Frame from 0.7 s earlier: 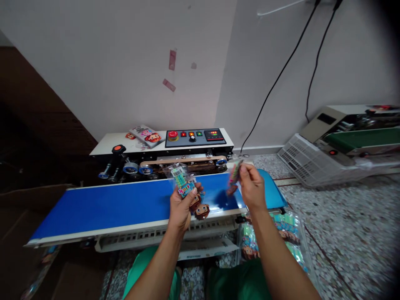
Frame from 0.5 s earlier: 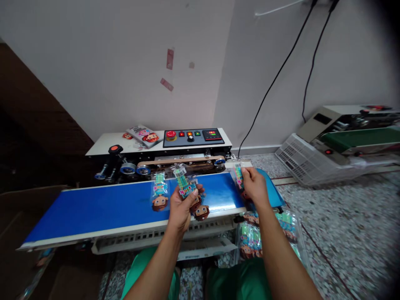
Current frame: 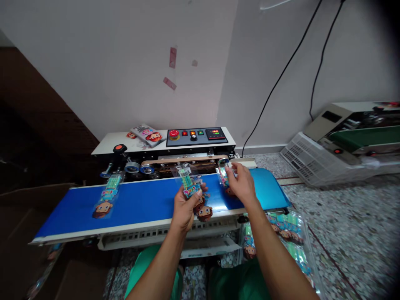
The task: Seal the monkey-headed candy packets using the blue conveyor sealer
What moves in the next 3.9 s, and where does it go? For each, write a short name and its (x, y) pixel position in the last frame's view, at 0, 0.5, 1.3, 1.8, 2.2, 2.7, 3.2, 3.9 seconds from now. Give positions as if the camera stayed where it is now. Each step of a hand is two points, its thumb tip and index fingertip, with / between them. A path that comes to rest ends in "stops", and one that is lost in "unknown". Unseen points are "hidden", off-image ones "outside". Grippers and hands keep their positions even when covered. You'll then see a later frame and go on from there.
monkey-headed candy packet: (225, 177) (185, 183) (85, 200) hidden hidden hidden hidden hidden
monkey-headed candy packet: hidden (233, 176) (185, 185) (154, 190) (154, 190) hidden hidden hidden
monkey-headed candy packet: (191, 187) (182, 186) (200, 186) (240, 182) (229, 181) (222, 221) (222, 221) hidden
left hand: (202, 191)/(197, 183) (199, 189)/(197, 180) (211, 196)/(212, 191) (214, 200)/(214, 188) (216, 202)/(216, 190) (236, 222)/(234, 208) (294, 276)/(293, 262) (285, 262)/(290, 255)
right hand: (226, 170)/(227, 166) (242, 171)/(236, 170) (211, 184)/(203, 182) (247, 169)/(244, 172) (236, 169)/(233, 170) (305, 215)/(298, 213) unknown

